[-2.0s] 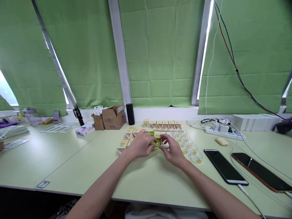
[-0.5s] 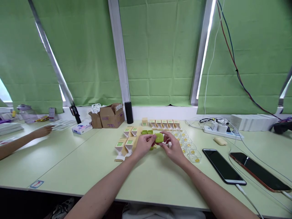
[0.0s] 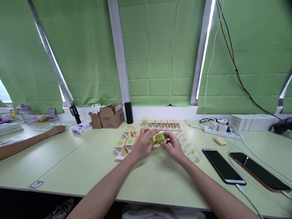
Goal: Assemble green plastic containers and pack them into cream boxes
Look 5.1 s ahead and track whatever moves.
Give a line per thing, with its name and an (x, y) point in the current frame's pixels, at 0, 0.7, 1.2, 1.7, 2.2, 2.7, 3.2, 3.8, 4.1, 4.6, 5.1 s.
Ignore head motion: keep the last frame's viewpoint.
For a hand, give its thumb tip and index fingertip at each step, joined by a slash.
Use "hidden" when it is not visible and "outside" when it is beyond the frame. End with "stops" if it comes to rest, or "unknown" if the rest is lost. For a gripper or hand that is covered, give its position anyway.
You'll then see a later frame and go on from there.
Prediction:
green hinged plastic container: (160, 138) (153, 133) (153, 135) (153, 135) (154, 138) (155, 139) (156, 139) (156, 141) (156, 142) (156, 142) (156, 139)
left hand: (154, 141)/(160, 131) (154, 138)/(152, 129) (155, 141)/(152, 131) (154, 140)/(152, 131) (155, 143)/(155, 134) (156, 143)/(155, 134) (157, 144)/(157, 135) (159, 146)/(160, 136) (159, 146)/(160, 137) (160, 147)/(161, 137) (157, 144)/(159, 133)
right hand: (161, 141)/(162, 136) (161, 150)/(156, 149) (161, 155)/(156, 153) (164, 145)/(160, 147) (165, 135)/(163, 137) (166, 134)/(167, 136) (163, 140)/(162, 138) (163, 141)/(161, 141) (163, 140)/(160, 142) (163, 141)/(160, 143) (165, 143)/(160, 135)

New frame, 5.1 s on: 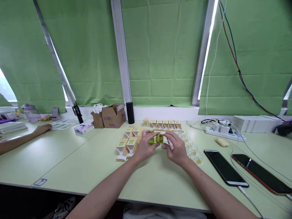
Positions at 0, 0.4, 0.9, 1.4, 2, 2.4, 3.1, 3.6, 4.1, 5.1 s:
left hand: (158, 144)/(160, 133) (160, 143)/(160, 131) (159, 138)/(158, 139) (161, 138)/(158, 140) (160, 138)/(156, 140) (157, 135)/(156, 137) (159, 144)/(161, 134) stops
right hand: (167, 143)/(162, 135) (166, 143)/(162, 133) (166, 143)/(162, 135) (166, 144)/(161, 135) (167, 144)/(162, 135) (167, 143)/(163, 134) (164, 144)/(160, 140) stops

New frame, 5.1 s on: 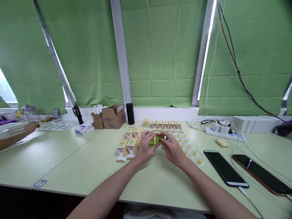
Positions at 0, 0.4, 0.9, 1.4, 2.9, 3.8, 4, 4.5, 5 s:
green hinged plastic container: (158, 139) (160, 138) (161, 141) (153, 132) (157, 136) (156, 138) (157, 139) stops
white rounded plastic insert: hidden hidden hidden (172, 147) (167, 137) (166, 138) stops
left hand: (159, 143)/(160, 134) (157, 142)/(159, 132) (159, 143)/(163, 136) (155, 135)/(152, 129) (158, 142)/(157, 131) (156, 143)/(158, 133) (157, 144)/(159, 134) (159, 145)/(160, 135) (160, 146)/(161, 136)
right hand: (164, 143)/(158, 140) (166, 136)/(165, 139) (166, 135)/(164, 141) (170, 147)/(170, 145) (167, 139)/(168, 135) (164, 138)/(165, 136) (163, 138)/(164, 137) (163, 139)/(162, 141) (163, 138)/(162, 142)

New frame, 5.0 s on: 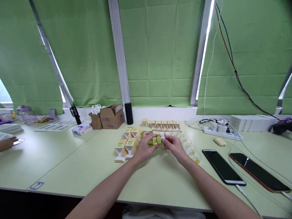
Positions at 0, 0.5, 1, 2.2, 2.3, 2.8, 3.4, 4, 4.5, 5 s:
left hand: (159, 146)/(159, 136) (160, 146)/(159, 136) (159, 141)/(159, 133) (160, 140)/(162, 134) (160, 140)/(162, 134) (159, 139)/(161, 135) (162, 141)/(161, 135) (161, 140)/(161, 134) (158, 139)/(157, 132) (156, 143)/(162, 134)
right hand: (161, 138)/(161, 142) (161, 138)/(159, 137) (165, 137)/(161, 137) (159, 144)/(158, 137) (160, 144)/(158, 138) (160, 143)/(157, 138) (162, 144)/(157, 138) (162, 144)/(158, 134) (162, 140)/(162, 133) (164, 135)/(163, 137)

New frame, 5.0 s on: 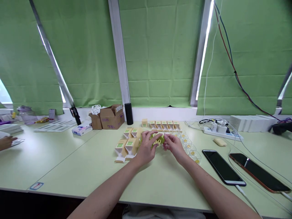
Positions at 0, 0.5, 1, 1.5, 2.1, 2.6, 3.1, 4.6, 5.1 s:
green hinged plastic container: (160, 139) (158, 139) (152, 136) (149, 133) (150, 133) (150, 133) (148, 132) (150, 133) (153, 135)
white rounded plastic insert: (160, 136) (158, 136) (157, 136) (154, 133) (153, 133) (154, 133) (151, 132) (153, 134) (156, 137)
clear plastic case with yellow sticker: (196, 160) (196, 160) (196, 160) (190, 159) (173, 155) (162, 155) (160, 138) stops
left hand: (156, 143)/(162, 134) (159, 143)/(159, 133) (154, 134)/(155, 139) (150, 132)/(152, 136) (151, 132)/(152, 136) (151, 132)/(152, 136) (149, 131)/(150, 135) (151, 133)/(152, 137) (154, 134)/(154, 139)
right hand: (164, 135)/(163, 138) (166, 135)/(163, 141) (167, 133)/(165, 138) (188, 145)/(186, 144) (177, 155)/(175, 158) (167, 160)/(160, 147) (163, 135)/(161, 132) (161, 137)/(163, 135) (166, 134)/(162, 135)

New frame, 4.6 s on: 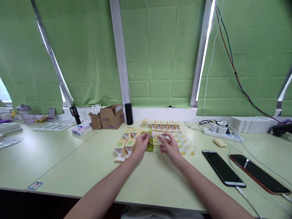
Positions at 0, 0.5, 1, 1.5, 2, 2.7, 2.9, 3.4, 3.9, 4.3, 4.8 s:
green hinged plastic container: (150, 133) (153, 136) (155, 139) (156, 141) (158, 139) (159, 138) (159, 137) (161, 135) (161, 136) (160, 136) (159, 137)
left hand: (151, 133)/(152, 137) (154, 134)/(154, 139) (157, 137)/(157, 138) (157, 138)/(156, 136) (156, 138)/(156, 134) (158, 140)/(157, 134) (158, 140)/(157, 133) (154, 137)/(155, 133) (154, 137)/(155, 133) (155, 138)/(155, 133) (157, 142)/(155, 132)
right hand: (161, 137)/(163, 135) (166, 135)/(162, 135) (162, 139)/(161, 136) (156, 145)/(159, 136) (159, 141)/(161, 135) (160, 140)/(161, 135) (160, 139)/(161, 134) (166, 136)/(165, 134) (166, 136)/(165, 132) (163, 138)/(166, 131) (160, 141)/(166, 131)

